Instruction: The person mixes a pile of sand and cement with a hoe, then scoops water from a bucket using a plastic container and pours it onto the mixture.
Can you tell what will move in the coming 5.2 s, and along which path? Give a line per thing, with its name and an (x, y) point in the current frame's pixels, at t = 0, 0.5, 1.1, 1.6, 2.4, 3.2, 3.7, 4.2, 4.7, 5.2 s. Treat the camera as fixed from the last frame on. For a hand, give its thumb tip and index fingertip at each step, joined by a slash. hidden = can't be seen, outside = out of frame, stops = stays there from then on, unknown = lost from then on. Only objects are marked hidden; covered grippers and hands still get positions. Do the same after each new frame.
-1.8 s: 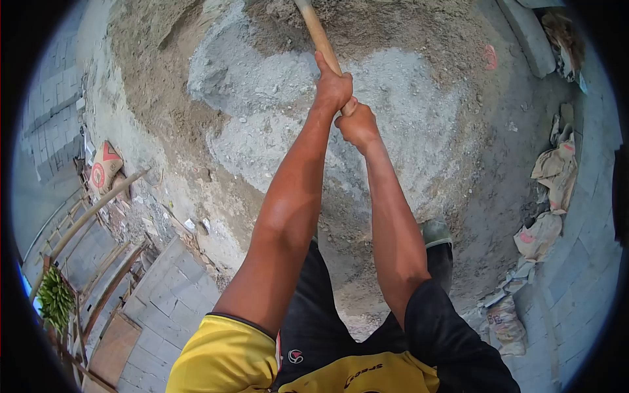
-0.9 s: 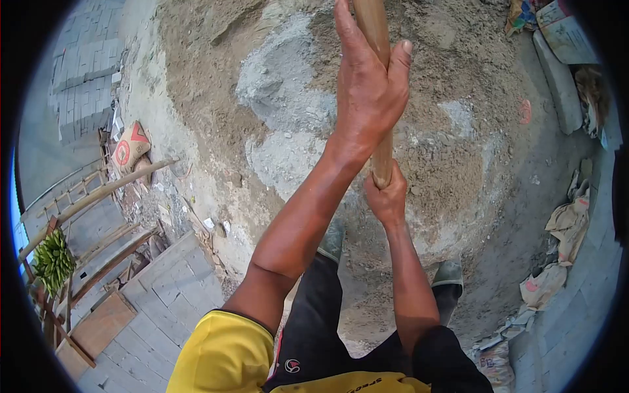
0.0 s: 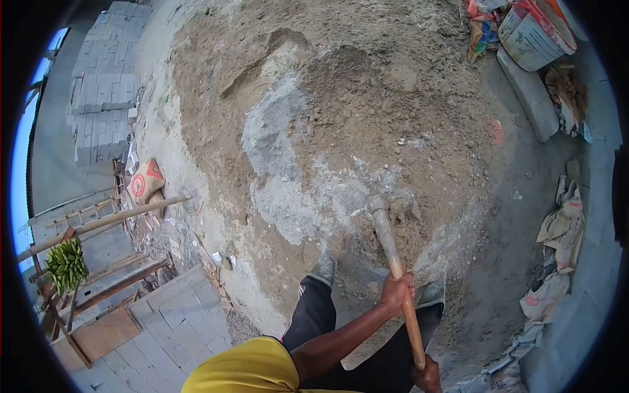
wooden-handled hoe: (397, 270) (384, 240) (365, 202) (398, 229) (320, 159) (348, 154) (310, 181) (414, 267) (314, 83) (362, 151)
left hand: (413, 271)/(408, 275) (294, 95)/(279, 82) (376, 197)/(372, 200) (408, 257)/(402, 253) (335, 187)/(313, 170) (358, 172)/(346, 170) (324, 192)/(315, 191) (430, 275)/(424, 277) (335, 94)/(289, 74) (388, 192)/(360, 168)
right hand: (411, 366)/(416, 360) (282, 138)/(285, 139) (378, 286)/(380, 282) (393, 333)/(400, 328) (325, 220)/(329, 222) (348, 269)/(356, 264) (310, 220)/(313, 224) (425, 367)/(429, 360) (340, 186)/(348, 177) (372, 217)/(375, 213)

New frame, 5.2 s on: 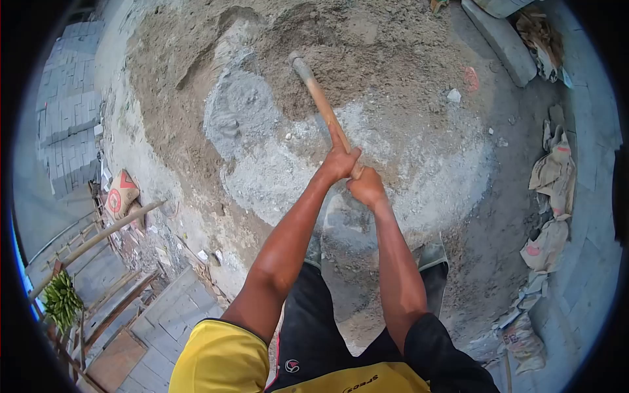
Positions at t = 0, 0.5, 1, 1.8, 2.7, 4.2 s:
wooden-handled hoe: (325, 108) (385, 251) outside (379, 235) (219, 148) (174, 123)
left hand: (362, 148)/(327, 128) (416, 246)/(408, 249) (370, 1)/outside (400, 241)/(394, 243) (239, 161)/(222, 157) (183, 113)/(173, 117)
right hand: (349, 178)/(351, 174) (421, 348)/(429, 336) (360, 74)/(366, 68) (387, 360)/(393, 354) (241, 187)/(247, 184) (214, 164)/(221, 154)

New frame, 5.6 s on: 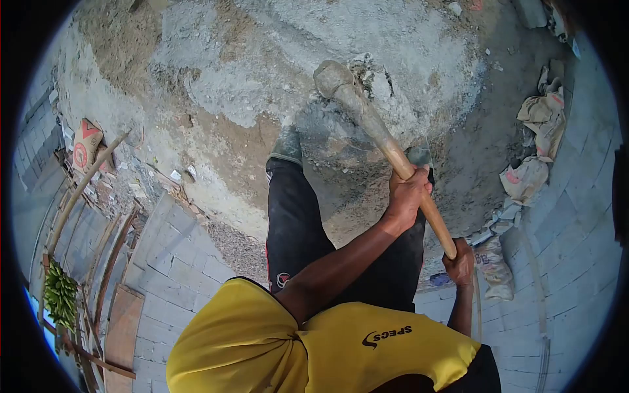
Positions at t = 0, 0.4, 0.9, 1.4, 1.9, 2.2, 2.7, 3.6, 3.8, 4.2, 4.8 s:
wooden-handled hoe: (395, 155) (178, 2) (178, 44) (273, 62) (440, 160) (300, 61) (149, 51) (302, 99) (382, 115) (269, 70) (194, 103)
left hand: (426, 163)/(419, 168) (194, 2)/(173, 0) (199, 56)/(179, 51) (310, 85)/(282, 77) (470, 173)/(468, 176) (326, 79)/(326, 82) (165, 51)/(152, 49) (323, 88)/(320, 95) (404, 110)/(404, 116) (290, 81)/(289, 85) (218, 107)/(217, 108)
right hand: (449, 249)/(451, 242) (209, 90)/(212, 84) (189, 85)/(190, 86) (311, 133)/(317, 132) (468, 272)/(469, 261) (352, 197)/(349, 186) (153, 86)/(152, 87) (366, 172)/(369, 170) (454, 239)/(454, 228) (341, 202)/(337, 189) (220, 139)/(223, 137)

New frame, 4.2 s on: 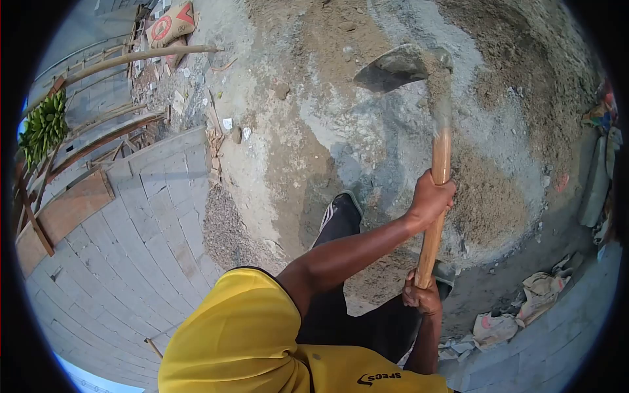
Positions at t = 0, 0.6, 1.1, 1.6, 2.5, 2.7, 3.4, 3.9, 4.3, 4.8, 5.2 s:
wooden-handled hoe: (441, 152) (328, 95) (431, 199) (485, 283) (370, 176) (422, 225) (424, 244) (356, 203) (438, 284) (352, 314) (248, 281)
left hand: (454, 181)/(449, 181) (343, 117)/(340, 117) (442, 214)/(436, 214) (489, 312)/(485, 309) (388, 195)/(384, 191) (440, 234)/(433, 233) (430, 264)/(425, 260) (370, 208)/(362, 202) (437, 243)/(436, 253) (348, 277)/(345, 285) (238, 267)/(238, 268)
right hand: (407, 287)/(409, 275) (330, 149)/(333, 149) (433, 266)/(432, 265) (436, 377)/(441, 366) (376, 228)/(378, 230) (433, 276)/(434, 274) (400, 330)/(407, 317) (358, 241)/(359, 241) (454, 354)/(457, 341) (399, 370)/(415, 344) (389, 368)/(393, 365)

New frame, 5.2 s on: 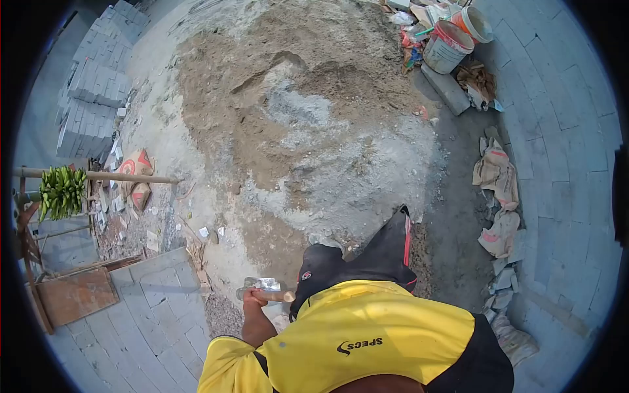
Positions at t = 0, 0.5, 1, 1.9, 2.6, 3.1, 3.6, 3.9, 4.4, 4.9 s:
wooden-handled hoe: (265, 294) (290, 344) (308, 365) (248, 345) hidden hidden (153, 152) (190, 100) outside (312, 60)
left hand: (253, 282)/(253, 284) (283, 343)/(284, 341) (293, 352)/(294, 355) (239, 334)/(240, 336) (198, 276)/(197, 276) (172, 219)/(172, 218) (160, 144)/(159, 144) (192, 82)/(191, 84) outside (307, 68)/(303, 70)
right hand: (441, 305)/(441, 302) (429, 212)/(428, 213) (445, 287)/(447, 281) (378, 279)/(381, 277) (324, 174)/(324, 176) (338, 231)/(340, 229) (293, 203)/(293, 202) (225, 85)/(238, 90) (253, 12)/(260, 6) (286, 74)/(291, 79)

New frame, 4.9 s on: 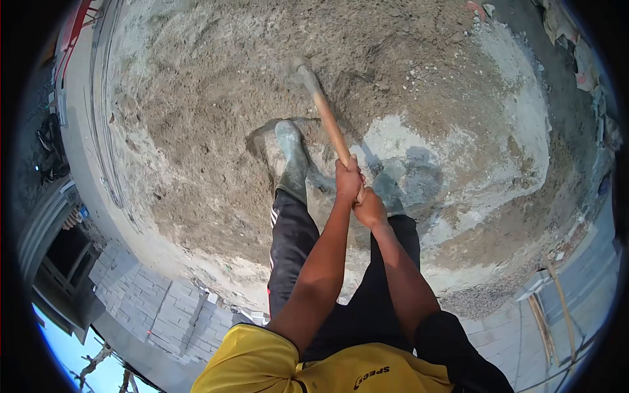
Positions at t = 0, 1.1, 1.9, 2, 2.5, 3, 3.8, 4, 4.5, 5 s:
wooden-handled hoe: (330, 123) (491, 224) (313, 115) (324, 118) (514, 223) outside (466, 195) (525, 237) (340, 55) (406, 172)
left hand: (355, 152)/(351, 158) (507, 222)/(504, 226) (331, 140)/(309, 129) (342, 132)/(330, 130) (520, 203)/(517, 203) (356, 20)/(295, 10) (435, 143)/(439, 155) (535, 224)/(532, 224) (371, 101)/(338, 77) (396, 135)/(398, 148)
right hand: (353, 199)/(363, 191) (504, 312)/(507, 294) (325, 183)/(332, 180) (335, 180)/(340, 179) (536, 307)/(541, 292) (350, 99)/(356, 86) (508, 266)/(503, 263) (540, 323)/(545, 305) (340, 161)/(344, 153) (423, 221)/(424, 227)

